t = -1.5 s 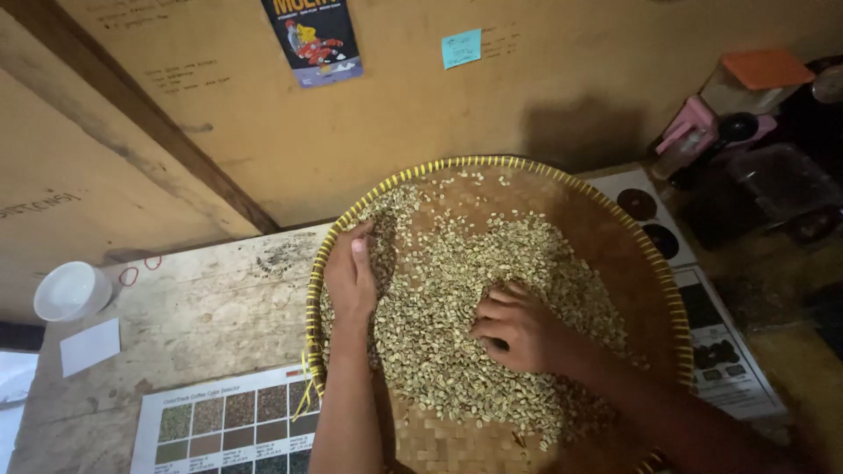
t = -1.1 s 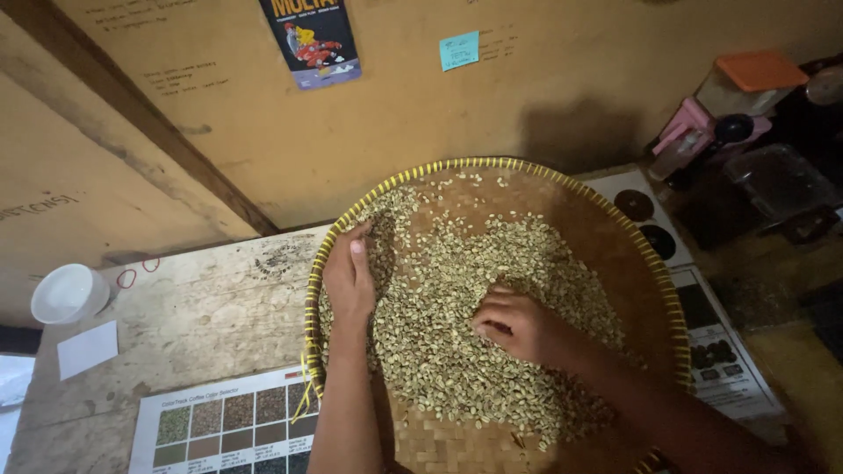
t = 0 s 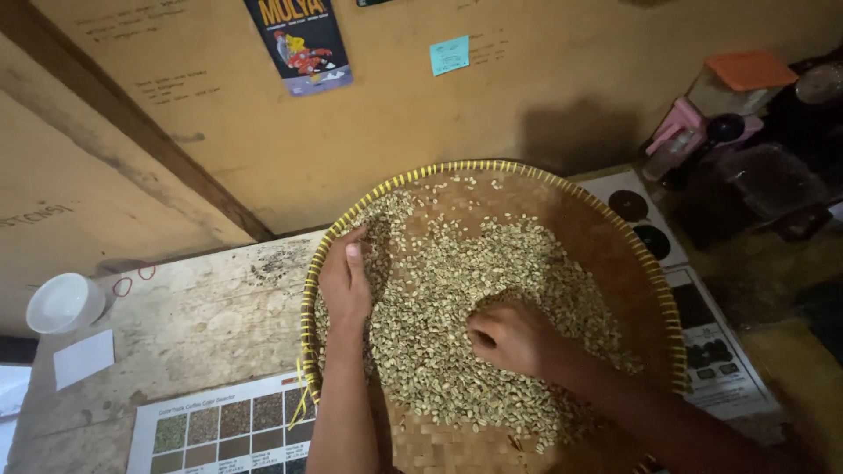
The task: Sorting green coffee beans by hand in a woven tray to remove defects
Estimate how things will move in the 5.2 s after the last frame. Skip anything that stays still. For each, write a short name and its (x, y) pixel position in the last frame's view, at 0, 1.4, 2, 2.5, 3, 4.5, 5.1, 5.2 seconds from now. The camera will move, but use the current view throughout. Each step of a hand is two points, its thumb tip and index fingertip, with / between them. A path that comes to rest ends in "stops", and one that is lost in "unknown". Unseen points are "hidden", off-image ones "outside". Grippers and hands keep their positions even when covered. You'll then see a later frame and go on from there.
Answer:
pile of green coffee beans: (472, 320) (472, 320) (472, 320) (472, 320) (472, 320) (462, 321) (468, 306) (467, 298)
left hand: (347, 244)/(364, 226) (345, 246)/(362, 227) (345, 245)/(364, 225) (345, 246)/(364, 227) (349, 244)/(364, 225) (341, 250)/(355, 233) (332, 249)/(347, 229) (325, 250)/(340, 229)
right hand: (476, 340)/(471, 331) (464, 304)/(463, 302) (448, 298)/(442, 296) (451, 302)/(441, 299) (515, 322)/(526, 324) (469, 337)/(447, 330) (419, 459)/(393, 410) (403, 448)/(376, 408)

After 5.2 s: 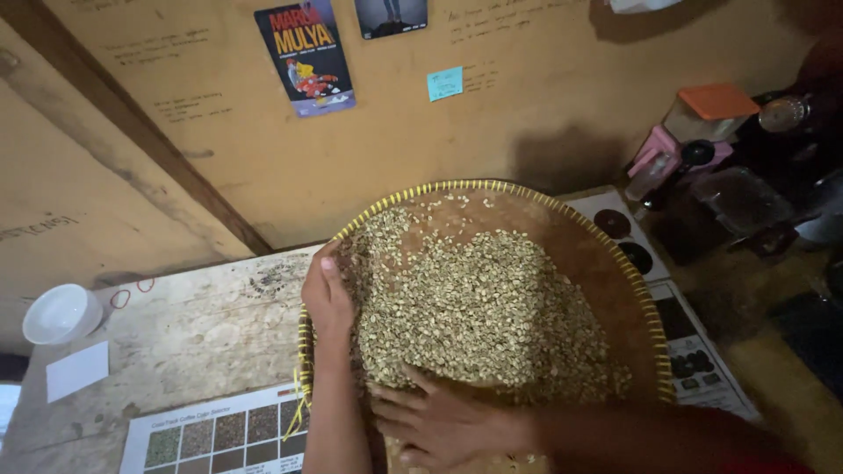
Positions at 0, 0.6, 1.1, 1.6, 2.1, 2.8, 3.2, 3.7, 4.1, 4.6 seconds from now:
left hand: (325, 262)/(339, 243) (338, 260)/(343, 244) (534, 349)/(534, 315) (430, 287)/(434, 276) (414, 271)/(411, 262) (423, 276)/(417, 258) (418, 268)/(415, 253) (410, 266)/(407, 254) stops
right hand: (398, 459)/(371, 420) (436, 318)/(426, 291) (520, 265)/(515, 250) (490, 302)/(482, 282) (503, 300)/(492, 291) (497, 324)/(498, 324) (517, 302)/(514, 308) (469, 316)/(470, 315) (457, 310)/(456, 313) (457, 312)/(455, 314)

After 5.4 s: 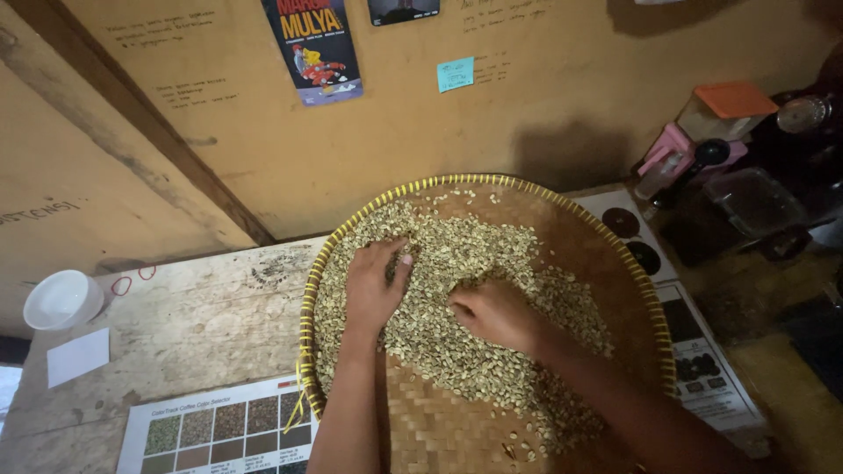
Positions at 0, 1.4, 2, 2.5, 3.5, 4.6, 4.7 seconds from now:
right hand: (459, 308)/(454, 309) (448, 315)/(444, 315) (457, 321)/(442, 310) (457, 317)/(456, 312) (443, 320)/(439, 317) (449, 304)/(458, 329) (436, 343)/(452, 365)

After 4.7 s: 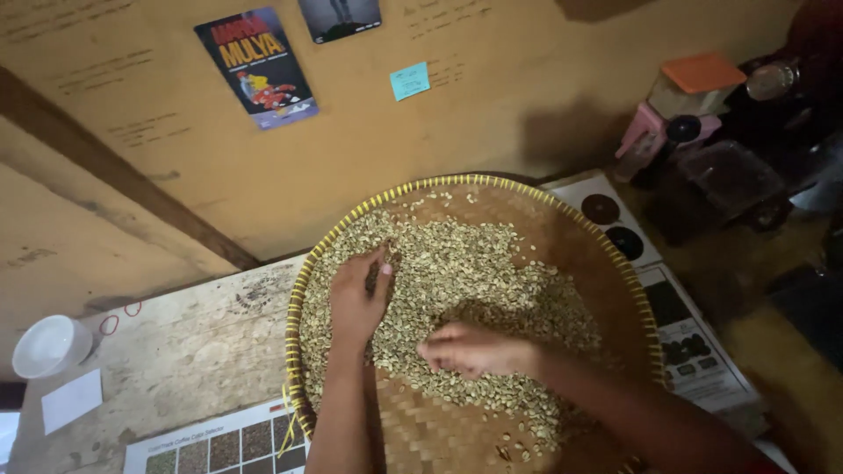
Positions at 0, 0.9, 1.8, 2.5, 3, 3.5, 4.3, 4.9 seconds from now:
pile of green coffee beans: (445, 313) (451, 322) (460, 319) (460, 319) (452, 316) (459, 306) (459, 300) (455, 295)
left hand: (389, 267)/(384, 250) (485, 313)/(478, 281) (472, 302)/(472, 269) (429, 288)/(425, 258) (401, 275)/(398, 255) (384, 268)/(377, 247) (372, 263)/(365, 242) (357, 264)/(349, 245)
right hand: (420, 352)/(438, 373) (513, 279)/(504, 269) (510, 258)/(529, 290) (767, 241)/(755, 241) (513, 406)/(486, 366) (437, 431)/(402, 402) (432, 416)/(396, 398) (386, 380)/(370, 352)

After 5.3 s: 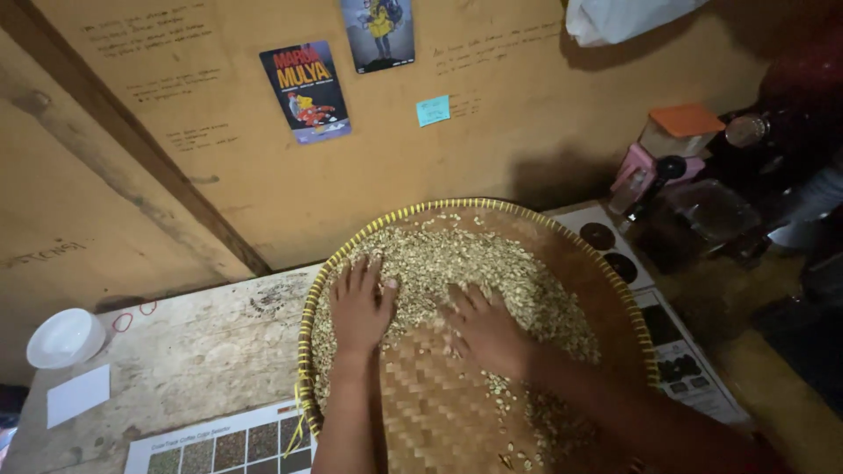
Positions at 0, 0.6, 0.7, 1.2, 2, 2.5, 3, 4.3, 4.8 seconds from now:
pile of green coffee beans: (453, 298) (452, 318) (452, 321) (452, 324) (452, 320) (449, 325) (449, 327) (460, 334) (460, 334)
left hand: (395, 284)/(379, 264) (447, 291)/(442, 272) (477, 315)/(478, 284) (450, 336)/(463, 313) (382, 291)/(386, 294) (376, 292)/(378, 300) (380, 276)/(371, 264) (396, 280)/(387, 266) (395, 278)/(388, 265)
right hand: (444, 337)/(437, 307) (480, 338)/(472, 307) (483, 351)/(469, 332) (543, 399)/(529, 327) (439, 339)/(438, 306) (433, 264)/(438, 237) (433, 338)/(423, 320) (469, 290)/(468, 293) (458, 294)/(462, 294)

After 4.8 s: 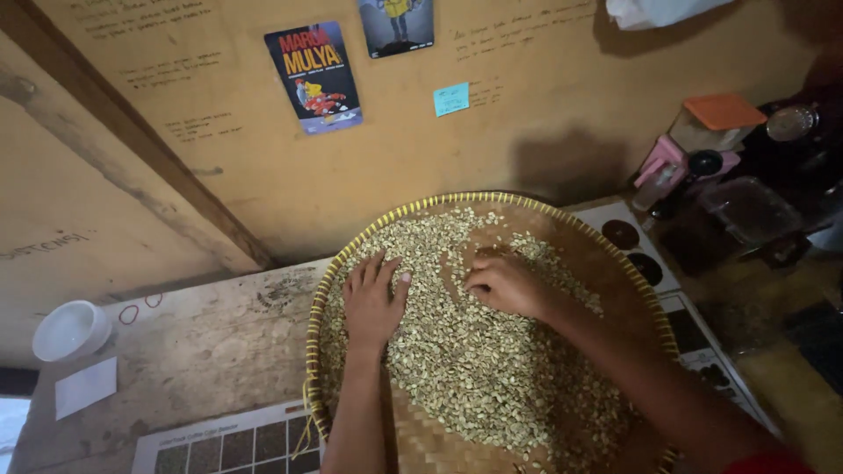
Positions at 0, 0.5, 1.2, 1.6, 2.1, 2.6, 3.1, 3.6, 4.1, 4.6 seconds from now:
pile of green coffee beans: (474, 334) (474, 334) (474, 334) (474, 334) (474, 334) (474, 334) (474, 334) (476, 327) (483, 312) (486, 312)
left hand: (407, 274)/(400, 260) (405, 275)/(397, 259) (403, 275)/(397, 260) (404, 275)/(397, 260) (403, 276)/(397, 260) (400, 286)/(394, 267) (401, 284)/(397, 266) (394, 275)/(392, 258) (384, 269)/(383, 252) (368, 258)/(366, 243)
right hand: (472, 291)/(476, 291) (473, 287)/(477, 289) (477, 282)/(483, 286) (474, 282)/(477, 280) (473, 285)/(474, 283) (702, 259)/(705, 256) (724, 292)/(721, 278) (483, 392)/(473, 382) (424, 386)/(410, 390) (406, 384)/(407, 365)

